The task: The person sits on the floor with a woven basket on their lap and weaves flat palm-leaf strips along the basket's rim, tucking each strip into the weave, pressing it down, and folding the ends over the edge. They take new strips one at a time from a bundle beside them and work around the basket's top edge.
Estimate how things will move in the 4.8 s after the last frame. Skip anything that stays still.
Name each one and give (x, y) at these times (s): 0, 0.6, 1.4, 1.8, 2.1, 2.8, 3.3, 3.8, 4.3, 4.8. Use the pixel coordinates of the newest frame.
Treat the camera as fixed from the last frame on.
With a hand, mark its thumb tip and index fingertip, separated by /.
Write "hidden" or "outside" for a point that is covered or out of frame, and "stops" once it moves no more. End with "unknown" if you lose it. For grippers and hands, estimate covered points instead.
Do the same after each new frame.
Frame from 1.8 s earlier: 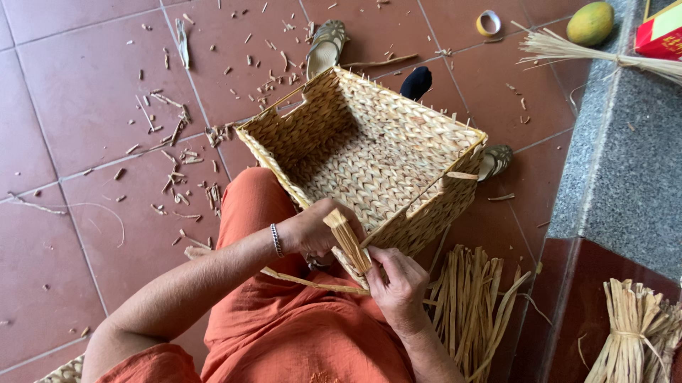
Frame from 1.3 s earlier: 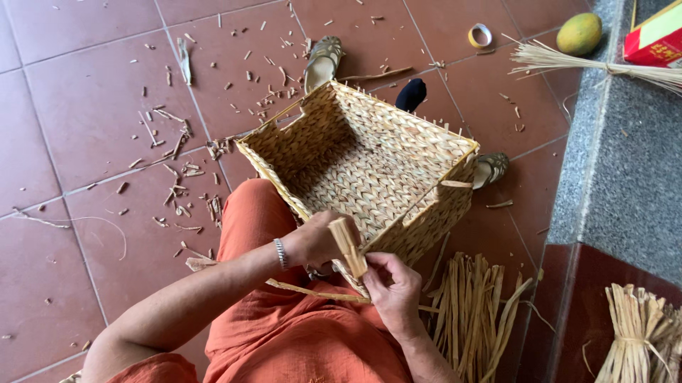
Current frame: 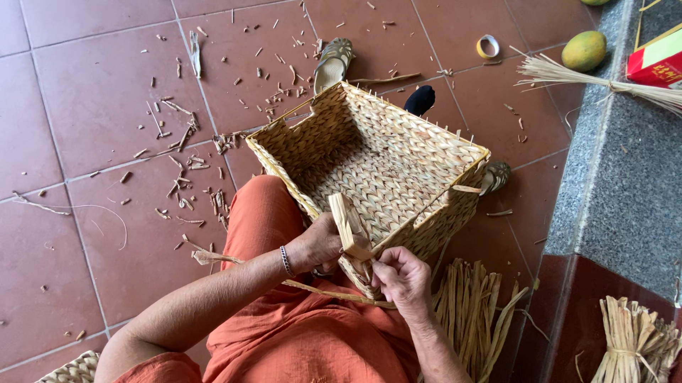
woven rectangular basket: (368, 177) (368, 177) (369, 180) (368, 179) (370, 178) (370, 179) (382, 157) (371, 182) (377, 185) (380, 186)
flat palm-leaf strip: (350, 226) (355, 253) (382, 296) (370, 292) (370, 292) (302, 223) (329, 191) (368, 157) (405, 130) (423, 129)
left hand: (363, 242)/(362, 239) (359, 234)/(360, 230) (357, 264)/(363, 258) (355, 270)/(353, 260) (353, 271)/(358, 250) (323, 221)/(324, 209) (374, 178)/(376, 192) (383, 150)/(392, 169) (369, 99)/(323, 57) (395, 116)/(396, 113)
right hand: (377, 264)/(378, 264) (396, 290)/(396, 295) (386, 311)/(383, 298) (364, 313)/(379, 331) (369, 322)/(389, 338) (354, 283)/(399, 254) (439, 236)/(464, 213) (467, 209)/(487, 182) (461, 187)/(481, 171) (462, 188)/(480, 175)

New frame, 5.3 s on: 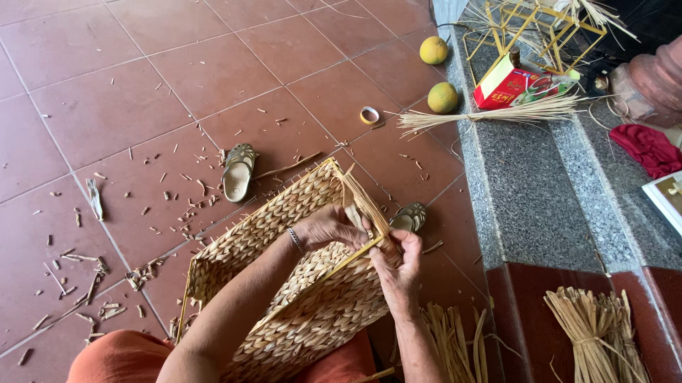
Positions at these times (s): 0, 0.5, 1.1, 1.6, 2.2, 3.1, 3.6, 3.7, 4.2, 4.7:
flat palm-leaf strip: (357, 200) (361, 201) (369, 208) (381, 282) (374, 303) (353, 320) (355, 239) (326, 175) (334, 194) (356, 216)
left hand: (363, 237)/(369, 227) (369, 240)/(374, 233) (368, 246)/(368, 238) (367, 246)/(366, 235) (369, 254)/(368, 246) (369, 264)/(376, 249) (350, 203)/(364, 210) (351, 207)/(357, 211) (336, 194)/(334, 167) (338, 203)/(350, 215)
right hand: (375, 253)/(392, 235) (376, 253)/(387, 249) (377, 254)/(383, 250) (395, 347)/(398, 349) (383, 313)/(387, 297) (378, 299)/(378, 303) (380, 247)/(387, 232) (379, 246)/(386, 234) (374, 252)/(389, 237) (377, 253)/(394, 235)

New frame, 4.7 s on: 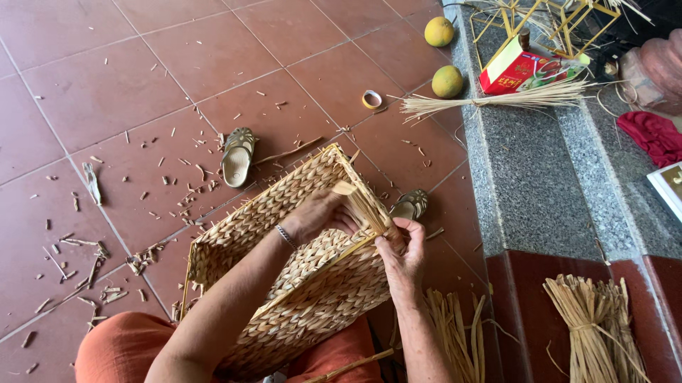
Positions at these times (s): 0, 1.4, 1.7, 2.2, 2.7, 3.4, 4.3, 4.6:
flat palm-leaf strip: (358, 202) (371, 210) (378, 221) (376, 284) (369, 284) (356, 298) (344, 208) (343, 206)
left hand: (340, 190)/(352, 202) (367, 229)/(372, 218) (370, 242)/(375, 219) (372, 246)/(378, 234) (365, 244)/(367, 233) (358, 252)/(363, 235) (330, 205)/(332, 182) (328, 194)/(322, 191)
right hand: (379, 240)/(396, 222) (377, 241)/(386, 238) (384, 271)/(391, 275) (386, 349)/(381, 343) (373, 279)/(376, 282) (364, 283)/(371, 290) (366, 245)/(395, 212) (369, 246)/(396, 215)

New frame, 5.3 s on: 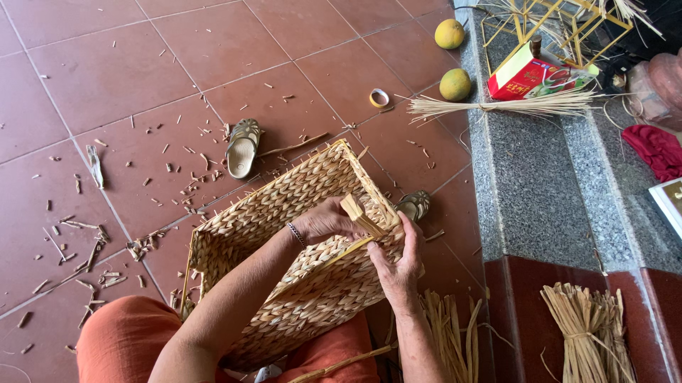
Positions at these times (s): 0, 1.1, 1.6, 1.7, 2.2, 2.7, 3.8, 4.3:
flat palm-leaf strip: (359, 215) (361, 220) (360, 220) (361, 222) (371, 254) (363, 276) (362, 289) (325, 198)
left hand: (361, 226)/(366, 214) (364, 238)/(367, 218) (366, 223)/(369, 227) (362, 228)/(367, 230) (370, 240)/(366, 233) (365, 242)/(370, 235) (366, 250)/(365, 240) (352, 225)/(356, 231)
right hand: (372, 245)/(400, 214) (373, 247)/(384, 241) (370, 246)/(379, 246) (371, 247)/(380, 247) (372, 299)/(375, 298) (361, 321)/(365, 322) (358, 293)/(356, 297) (384, 235)/(407, 210)

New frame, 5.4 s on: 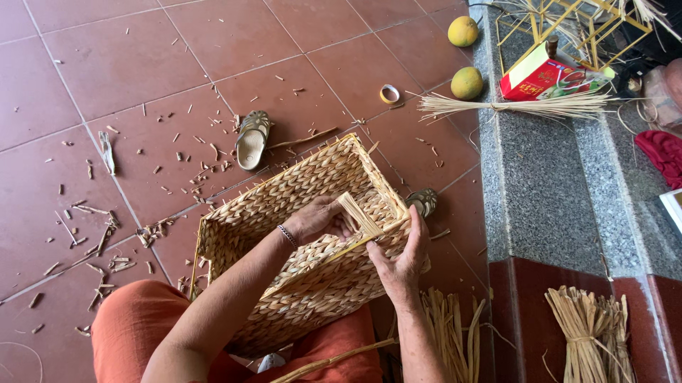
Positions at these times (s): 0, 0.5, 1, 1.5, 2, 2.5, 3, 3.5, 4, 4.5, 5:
flat palm-leaf strip: (357, 213) (358, 217) (361, 215) (366, 216) (365, 216) (369, 219) (364, 270) (355, 275) (357, 277) (342, 254) (342, 214)
left hand: (344, 198)/(350, 216) (359, 233)/(361, 228) (361, 231)/(368, 221) (365, 232)/(367, 224) (362, 229)/(368, 217) (364, 225)/(364, 220) (361, 241)/(370, 229) (364, 241)/(359, 235) (366, 244)/(363, 236) (349, 237)/(357, 228) (343, 211)/(335, 208)
right hand: (372, 245)/(415, 208) (373, 246)/(415, 209) (371, 245)/(418, 210) (365, 247)/(374, 245) (368, 242)/(375, 243) (368, 246)/(374, 250) (365, 309)/(368, 302) (356, 272)/(356, 279) (356, 282)/(359, 288) (373, 253)/(386, 245) (365, 239)/(415, 206)

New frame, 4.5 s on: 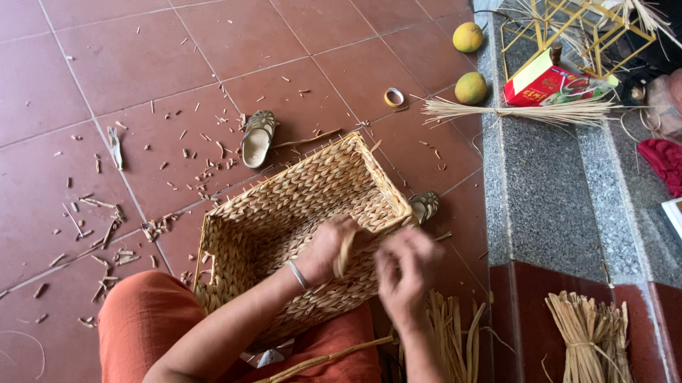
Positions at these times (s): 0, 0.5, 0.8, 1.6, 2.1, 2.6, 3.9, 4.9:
flat palm-leaf strip: (344, 252) (345, 213) (354, 225) (358, 224) (359, 223) (359, 225) (365, 270) (360, 271)
left hand: (352, 236)/(360, 228) (346, 210)/(338, 207) (337, 229)/(351, 213) (353, 235)/(360, 227) (359, 241)/(363, 229) (357, 237)/(360, 229) (346, 258)/(358, 227) (350, 257)/(354, 241)
right hand: (375, 251)/(389, 243) (368, 238)/(418, 206) (360, 245)/(419, 209) (364, 249)/(421, 210) (362, 248)/(419, 211) (359, 250)/(379, 240) (370, 308)/(376, 308) (358, 279)/(362, 298)

